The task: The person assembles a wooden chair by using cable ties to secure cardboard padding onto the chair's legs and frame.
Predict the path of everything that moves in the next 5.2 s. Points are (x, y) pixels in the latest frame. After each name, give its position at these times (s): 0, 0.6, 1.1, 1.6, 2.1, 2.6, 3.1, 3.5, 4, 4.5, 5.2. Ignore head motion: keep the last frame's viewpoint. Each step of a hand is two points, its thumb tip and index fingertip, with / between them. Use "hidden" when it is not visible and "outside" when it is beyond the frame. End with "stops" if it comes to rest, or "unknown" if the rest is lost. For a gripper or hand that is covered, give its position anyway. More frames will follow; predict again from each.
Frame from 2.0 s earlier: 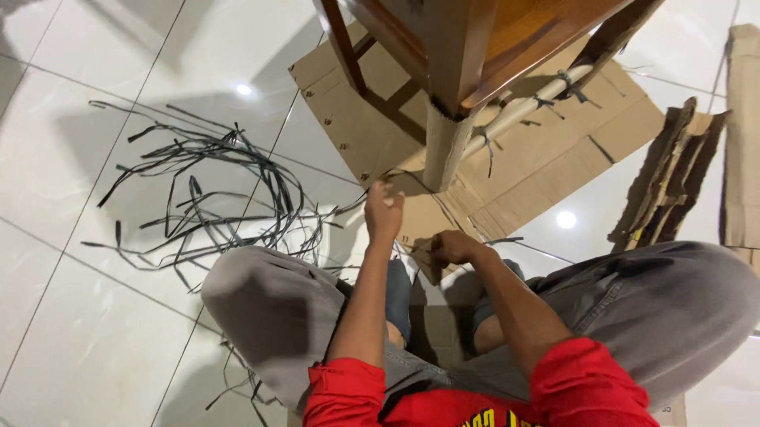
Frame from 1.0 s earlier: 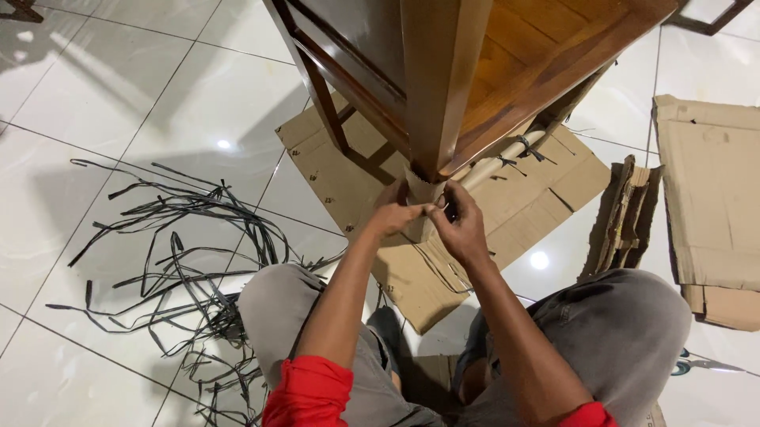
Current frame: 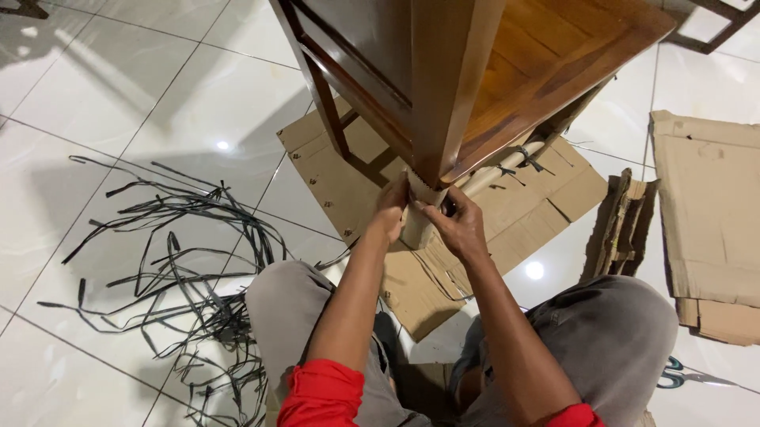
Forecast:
short black tie strip: (418, 203) (414, 204) (416, 214) (419, 222) (419, 226) (426, 230) (422, 227) (423, 224) (424, 214) stops
left hand: (409, 171)/(413, 178) (392, 197)/(396, 199) (410, 214)/(409, 218) (422, 221)/(420, 225) (425, 222)/(423, 229) (425, 226)/(424, 226) (420, 235)/(422, 228) (420, 234)/(419, 225) (417, 222)/(420, 217) (419, 225)/(420, 225) (418, 216)/(417, 223)
right hand: (417, 207)/(433, 209) (421, 210)/(433, 209) (430, 212)/(446, 203) (434, 222)/(430, 223) (425, 236)/(422, 239) (444, 227)/(434, 237) (423, 215)/(426, 221) (429, 216)/(430, 224) (432, 220)/(435, 223) (429, 224)/(430, 220) (432, 224)/(428, 220)

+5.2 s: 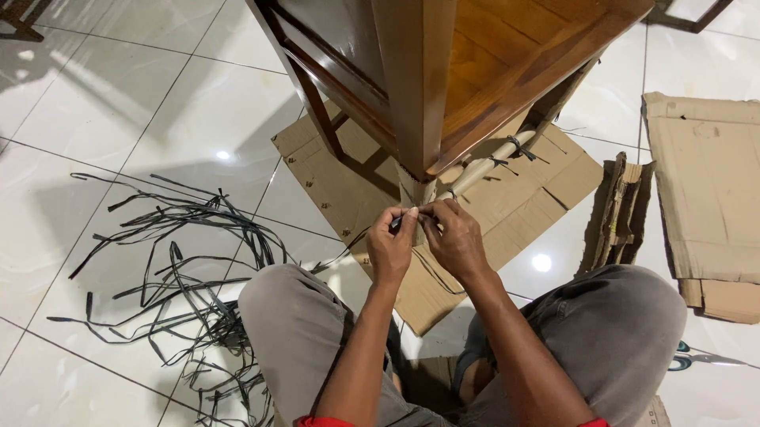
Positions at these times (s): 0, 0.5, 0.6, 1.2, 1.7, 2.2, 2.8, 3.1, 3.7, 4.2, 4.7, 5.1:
short black tie strip: (416, 211) (414, 207) (414, 206) (416, 205) (418, 209) (419, 200) (420, 197) (421, 195) (419, 199) (420, 198) (424, 197) (422, 205)
left hand: (412, 210)/(411, 218) (378, 206)/(407, 205) (382, 205)/(412, 204) (412, 212)/(415, 206) (411, 214)/(410, 213) (401, 204)/(393, 210) (400, 204)/(398, 217) (407, 201)/(410, 210) (403, 197)/(399, 209) (403, 196)/(401, 204) (415, 208)/(419, 211) (422, 213)/(426, 211)
right hand: (427, 218)/(422, 214) (423, 213)/(424, 212) (424, 212)/(426, 211) (424, 214)/(421, 210) (428, 217)/(428, 210) (445, 202)/(451, 201) (441, 205)/(444, 203) (433, 201)/(436, 198) (435, 203)/(434, 207) (436, 208)/(438, 215) (442, 208)/(437, 211) (431, 225)/(425, 221)

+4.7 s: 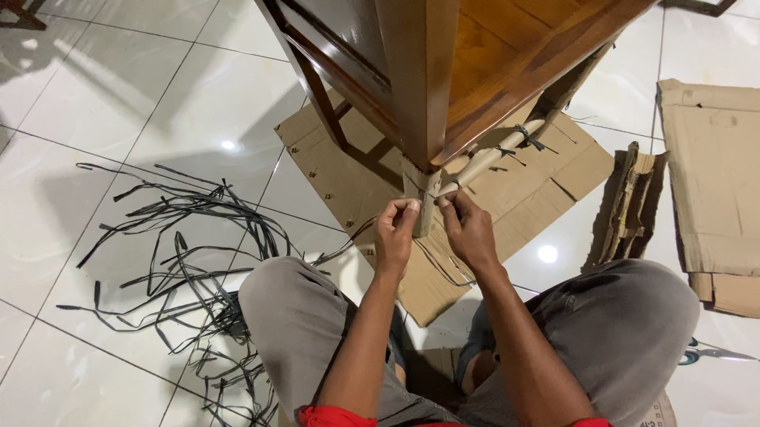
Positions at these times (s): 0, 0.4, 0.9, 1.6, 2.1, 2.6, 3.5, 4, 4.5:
left hand: (415, 204)/(420, 207) (423, 209)/(426, 207) (418, 218)/(422, 212) (409, 209)/(412, 206) (378, 189)/(398, 194) (412, 192)/(419, 202) stops
right hand: (443, 204)/(438, 207) (432, 221)/(425, 217) (419, 203)/(427, 201) (422, 205)/(415, 200) stops

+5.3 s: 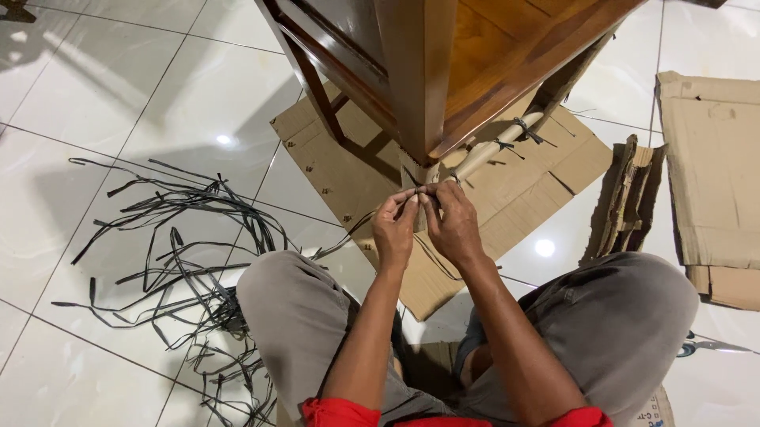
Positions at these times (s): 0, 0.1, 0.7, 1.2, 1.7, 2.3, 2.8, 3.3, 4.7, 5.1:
long black tie strip: (427, 248) (427, 248) (427, 248) (427, 248) (427, 248) (414, 238) (406, 245) (374, 231) (368, 203) (368, 203)
short black tie strip: hidden hidden hidden hidden hidden hidden hidden hidden (322, 300) (286, 265)
left hand: (416, 200)/(416, 192) (414, 199)/(414, 193) (409, 189)/(408, 192) (404, 185)/(399, 201) (408, 191)/(408, 192) (398, 222)/(399, 222) (397, 239)/(398, 238) (367, 256)/(368, 254) (317, 290)/(312, 285) (289, 266)/(279, 261)
right hand: (423, 197)/(422, 194) (423, 197)/(422, 193) (429, 194)/(431, 192) (431, 202)/(438, 202) (423, 215)/(424, 211) (439, 251)/(442, 248) (429, 285)/(427, 272) (384, 241)/(379, 236) (348, 295)/(351, 293) (343, 268)/(342, 266)

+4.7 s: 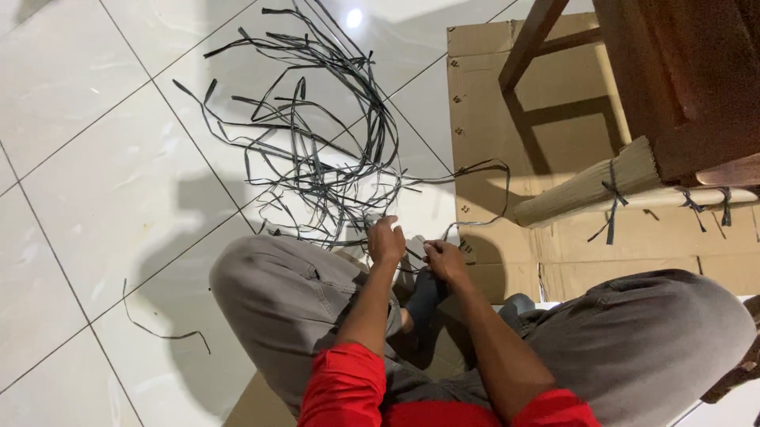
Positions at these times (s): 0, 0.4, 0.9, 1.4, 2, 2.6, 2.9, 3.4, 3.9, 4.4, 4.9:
short black tie strip: (398, 237) (403, 191) (428, 204) (469, 210) (523, 226) (609, 260) (604, 248) (581, 215) (562, 216) (547, 213) (551, 214)
left hand: (398, 225)/(395, 217) (408, 193)/(395, 183) (435, 199)/(426, 188) (477, 206)/(470, 197) (526, 211)/(521, 213) (572, 209)/(547, 164) (570, 207)/(545, 170) (567, 204)/(544, 178) (537, 211)/(551, 181) (548, 165)/(547, 165) (557, 166)/(562, 166)
right hand: (427, 246)/(426, 245) (444, 222)/(441, 219) (432, 215)/(432, 217) (473, 221)/(473, 219) (529, 235)/(529, 233) (610, 265)/(603, 269) (611, 245)/(603, 249) (584, 208)/(582, 203) (555, 207)/(568, 197) (561, 205)/(567, 204) (558, 205)/(570, 198)

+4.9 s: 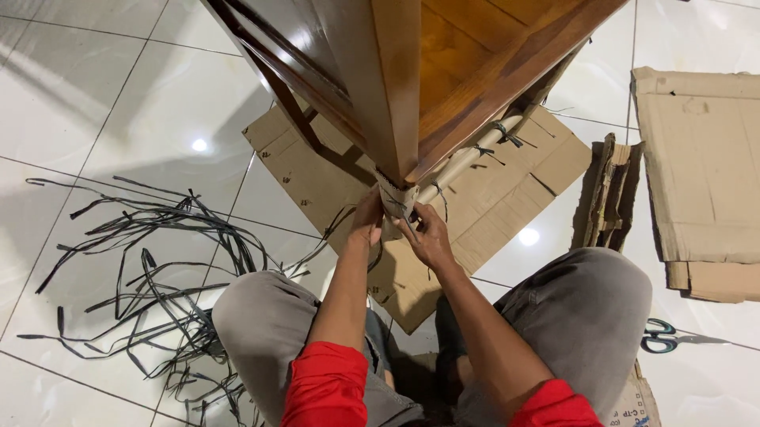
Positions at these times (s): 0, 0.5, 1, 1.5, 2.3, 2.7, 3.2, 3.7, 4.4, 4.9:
short black tie strip: (404, 223) (394, 223) (384, 220) (393, 239) (392, 243) (391, 237) (392, 237) (393, 241) (399, 249) (400, 242)
left hand: (385, 184)/(392, 180) (377, 203)/(372, 202) (379, 221)/(374, 224) (388, 229)/(388, 229) (396, 238)/(397, 235) (394, 240)/(397, 239) (394, 242)/(396, 234) (391, 237)/(394, 235) (396, 238)/(397, 237) (398, 234)/(400, 234)
right hand: (398, 217)/(406, 204) (398, 218)/(407, 202) (395, 221)/(408, 203) (408, 237)/(402, 234) (404, 250)/(401, 250) (395, 228)/(402, 228) (397, 231)/(404, 235) (400, 246)/(405, 247) (409, 259)/(412, 260) (406, 248)/(406, 238)

